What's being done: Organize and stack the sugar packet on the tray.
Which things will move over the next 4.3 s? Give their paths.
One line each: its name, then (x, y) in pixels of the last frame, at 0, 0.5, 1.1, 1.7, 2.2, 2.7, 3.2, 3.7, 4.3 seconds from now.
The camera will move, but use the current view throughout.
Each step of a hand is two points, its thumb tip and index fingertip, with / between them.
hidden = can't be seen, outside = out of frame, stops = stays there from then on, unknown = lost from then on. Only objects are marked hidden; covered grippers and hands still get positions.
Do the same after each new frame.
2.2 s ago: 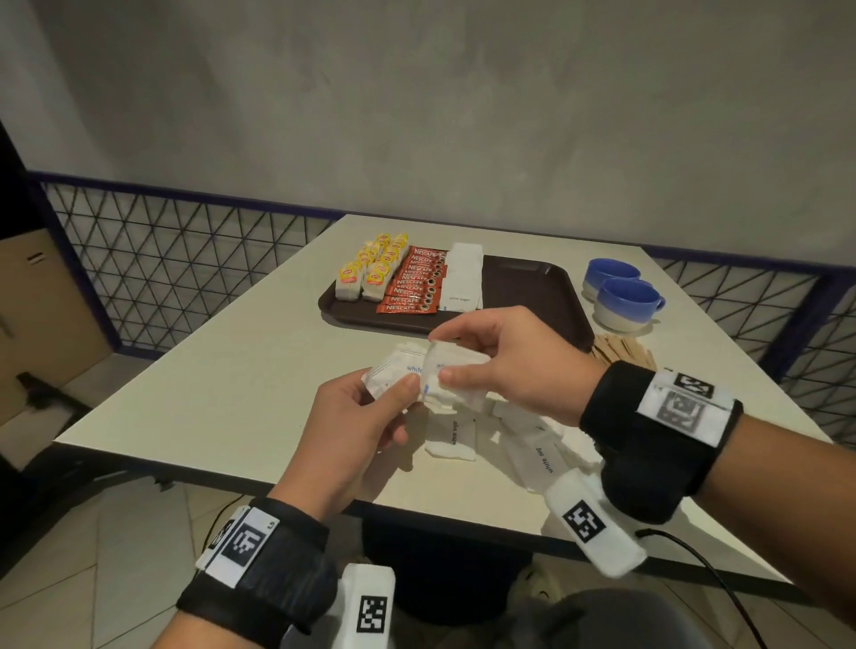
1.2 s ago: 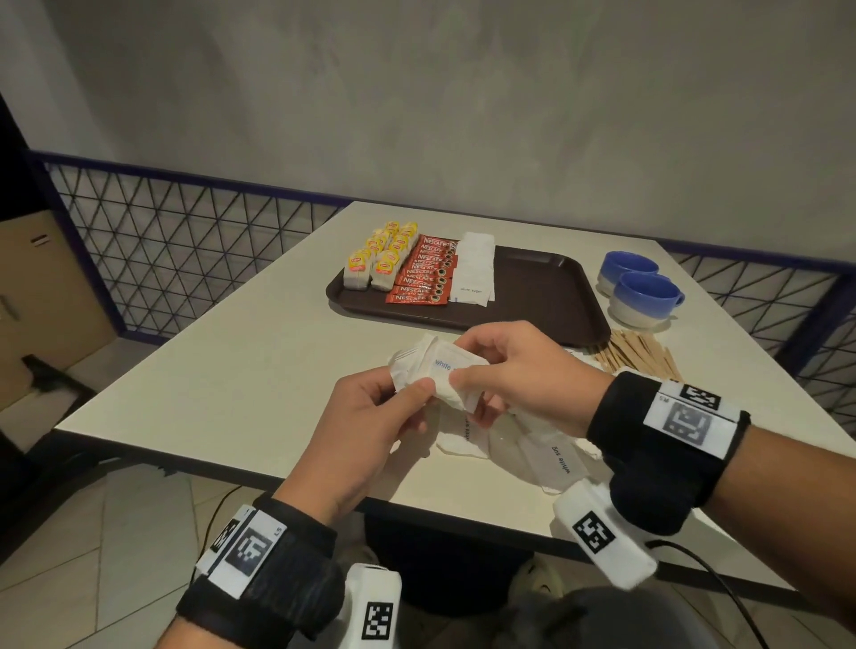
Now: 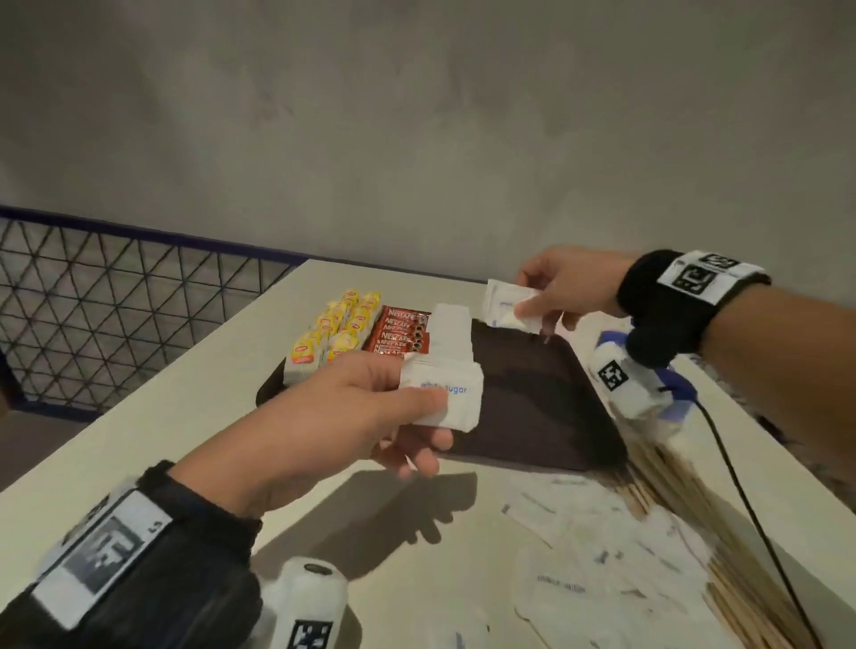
white sugar packets: (511, 306) (490, 329) stops
white sugar packet: (443, 392) (427, 405) (422, 401) (461, 380) (473, 361) (463, 385) (470, 390) (500, 321) (494, 344)
white sugar packet: hidden hidden hidden (537, 506) (529, 510) (521, 501) (475, 400) (503, 324) (495, 346)
left hand: (440, 395)/(455, 403) (434, 422)/(447, 450) (432, 415)/(446, 430) (461, 395)/(478, 404) (454, 345)/(484, 356) (452, 365)/(466, 370) (466, 374)/(472, 397) (445, 360)/(450, 376) (519, 447)/(510, 450)
right hand: (522, 312)/(528, 309) (497, 330)/(502, 325) (481, 342)/(502, 330) (518, 412)/(533, 411) (513, 516)/(548, 506) (519, 498)/(533, 491) (464, 389)/(470, 348) (507, 315)/(519, 315) (489, 351)/(514, 347)

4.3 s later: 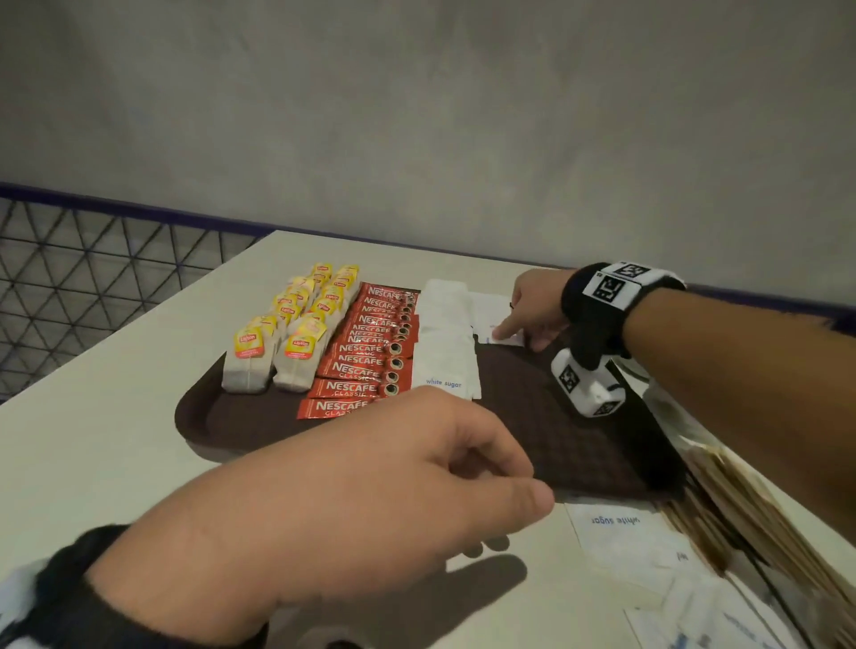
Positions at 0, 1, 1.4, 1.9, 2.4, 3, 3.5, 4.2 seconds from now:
bunch of white sugar packets: outside outside outside outside outside outside (547, 526) (499, 351)
left hand: (567, 496)/(547, 493) outside/(614, 598) outside outside outside outside (614, 585)/(607, 514) (529, 350)/(533, 334)
right hand: (493, 336)/(523, 330) outside/(682, 564) outside/(661, 616) outside outside outside (606, 535)/(627, 501) (570, 354)/(551, 314)

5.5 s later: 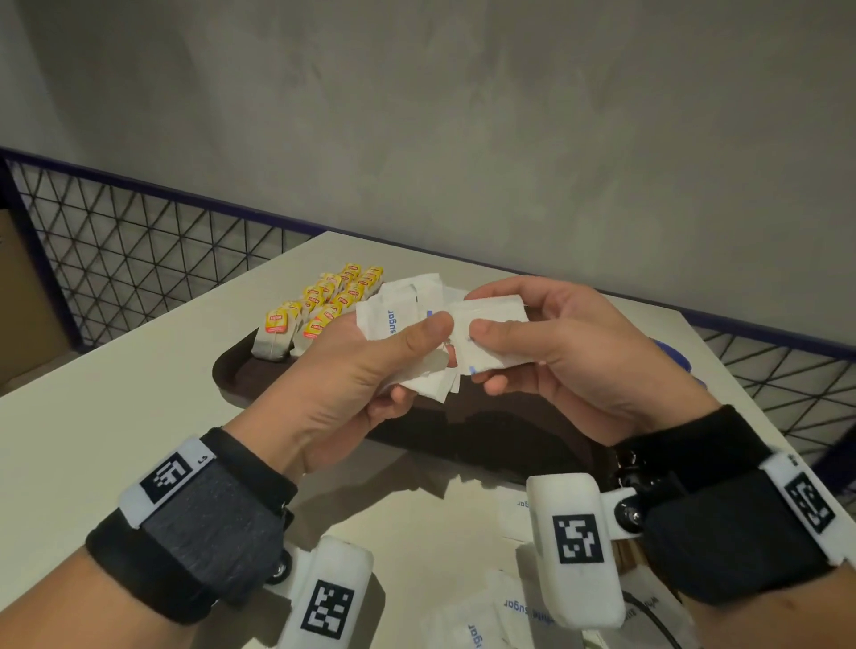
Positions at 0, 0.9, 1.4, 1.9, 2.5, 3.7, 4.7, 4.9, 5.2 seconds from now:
bunch of white sugar packets: (408, 335) (407, 337) (384, 330) (398, 350) (412, 353) (416, 355) (431, 334) (442, 345) (442, 354)
small stack of white sugar packets: (490, 335) (482, 340) (562, 270) (512, 327) (507, 338) (493, 335) (482, 328) hidden hidden
left hand: (441, 320)/(450, 309) (448, 349)/(444, 321) (423, 335)/(419, 326) (404, 342)/(410, 350) (418, 348)/(432, 338) (422, 349)/(436, 339) (451, 344)/(462, 321) (477, 373)/(482, 339) (477, 369)/(490, 346)
right hand: (473, 330)/(467, 310) (463, 323)/(462, 313) (560, 279)/(554, 257) (522, 326)/(510, 319) (512, 337)/(520, 329) (513, 340)/(513, 348) (526, 282)/(532, 284) (468, 302)/(476, 280) (456, 343)/(460, 308)

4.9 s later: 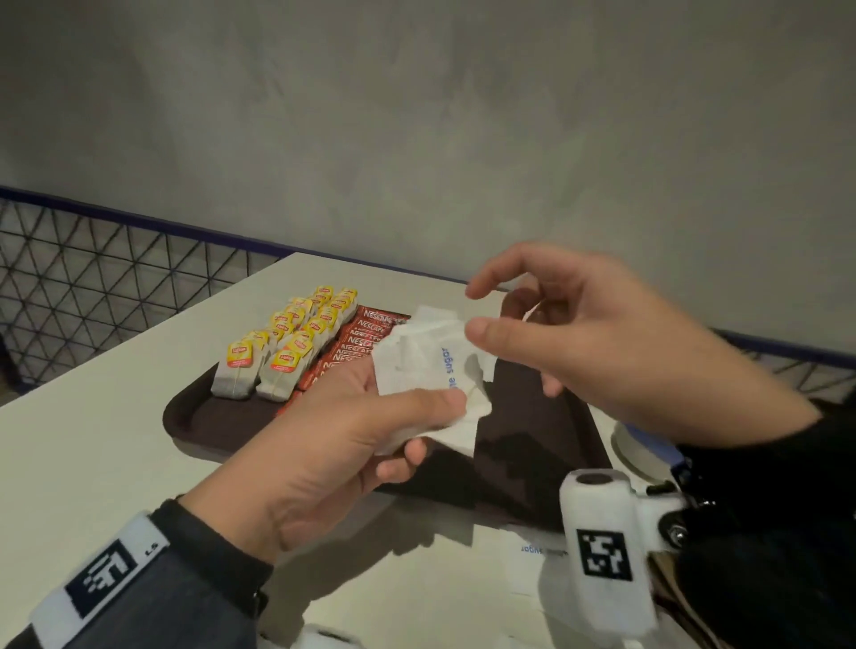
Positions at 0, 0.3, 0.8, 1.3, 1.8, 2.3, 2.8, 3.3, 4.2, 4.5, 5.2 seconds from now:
bunch of white sugar packets: (431, 379) (432, 388) (429, 376) (415, 366) (393, 354) (392, 355) (427, 396) (430, 398) (406, 365) (409, 373) (385, 367)
small stack of white sugar packets: hidden (461, 363) (469, 351) (452, 340) (453, 374) (455, 330) (479, 319) (486, 354) (464, 349) (469, 357) (498, 275)
left hand: (474, 409)/(475, 368) (473, 405)/(484, 376) (433, 361)/(464, 354) (427, 354)/(442, 346) (430, 352)/(435, 340) (402, 344)/(423, 333) (436, 415)/(459, 371) (467, 406)/(471, 381) (435, 365)/(448, 337) (429, 344)/(447, 331) (398, 342)/(408, 338)
right hand: (461, 330)/(467, 304) (446, 375)/(449, 336) (455, 342)/(489, 358) (463, 332)/(479, 332) (451, 382)/(430, 386) (452, 336)/(453, 288) (477, 324)/(480, 319) (476, 340)/(473, 348) (443, 336)/(451, 340) (450, 338)/(466, 355) (511, 286)/(512, 290)

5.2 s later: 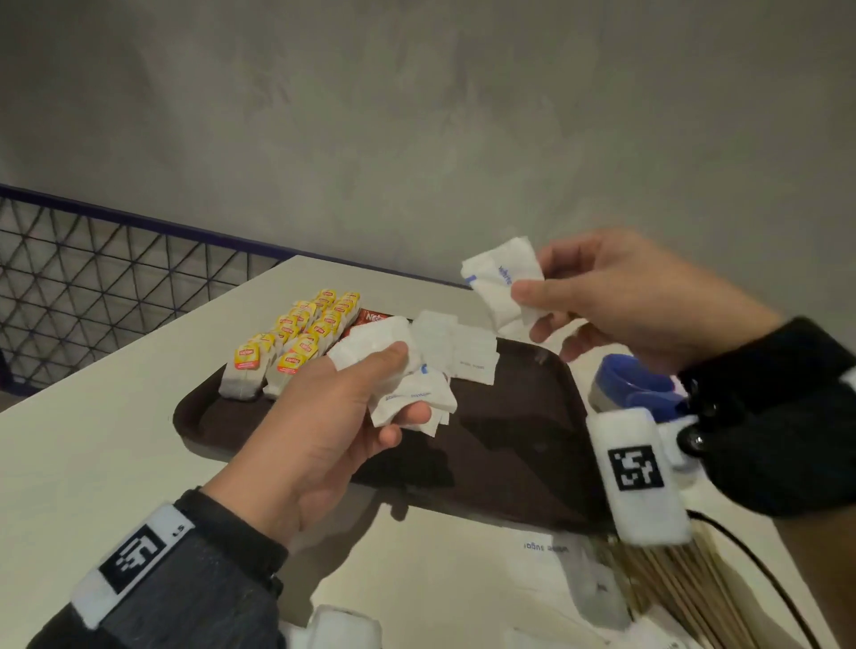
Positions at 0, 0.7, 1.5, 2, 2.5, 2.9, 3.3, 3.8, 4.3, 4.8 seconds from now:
bunch of white sugar packets: (395, 371) (380, 361) (383, 363) (382, 366) (396, 369) (424, 353) (415, 346) (427, 366) (417, 350) (398, 347)
small stack of white sugar packets: (507, 284) (477, 368) (472, 374) (469, 375) (473, 366) (473, 366) (473, 366) hidden hidden hidden
small stack of white sugar packets: hidden hidden hidden hidden hidden (461, 404) (510, 399) (484, 398) (471, 386) (447, 422)
left hand: (408, 346)/(417, 343) (389, 337)/(390, 337) (394, 346)/(397, 345) (394, 349)/(396, 348) (394, 380)/(407, 376) (448, 366)/(452, 350) (436, 368)/(439, 348) (457, 390)/(454, 365) (416, 381)/(438, 358) (423, 374)/(435, 356)
right hand: (517, 294)/(517, 298) (490, 374)/(490, 361) (475, 383)/(489, 359) (470, 385)/(493, 372) (488, 309)/(499, 330) (471, 400)/(466, 374) (515, 383)/(517, 389) (483, 379)/(492, 383) (475, 351)/(480, 373) (440, 387)/(437, 402)

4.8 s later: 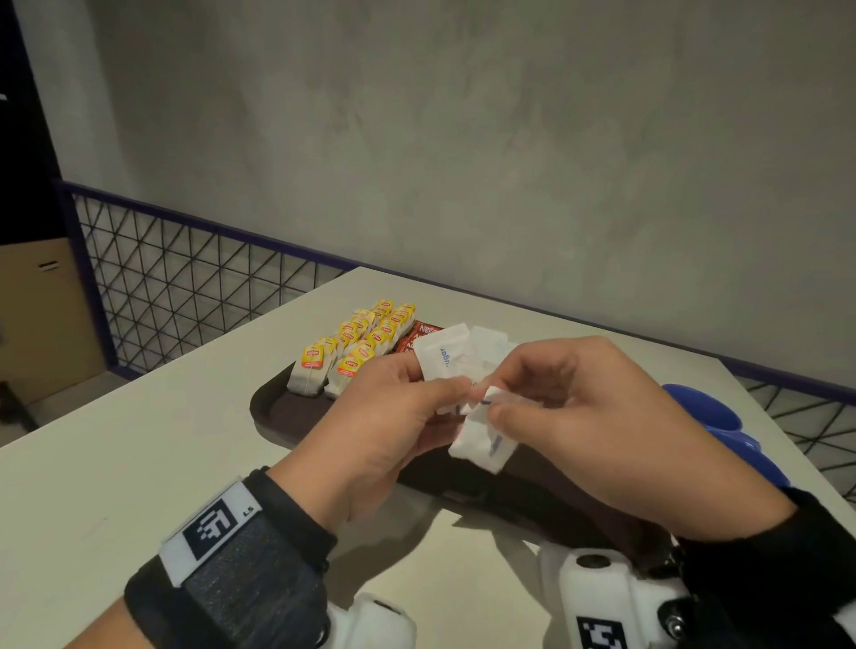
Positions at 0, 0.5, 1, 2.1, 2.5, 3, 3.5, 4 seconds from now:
bunch of white sugar packets: (448, 357) (464, 374) (485, 390) (466, 368) (458, 370) (469, 370) (462, 365) (440, 349)
small stack of white sugar packets: (490, 431) (534, 421) (536, 424) (510, 393) (547, 359) (521, 397) (506, 406) (541, 403)
left hand: (470, 385)/(482, 369) (487, 384)/(497, 369) (503, 413)/(515, 390) (490, 393)/(499, 366) (471, 378)/(482, 363) (491, 367)/(511, 370) (479, 385)/(498, 367) (441, 350)/(467, 345)
right hand: (485, 397)/(482, 411) (522, 394)/(503, 323) (523, 384)/(504, 340) (526, 362)/(526, 335) (558, 339)/(554, 332) (527, 380)/(519, 360) (525, 396)/(522, 398) (560, 407)/(561, 395)

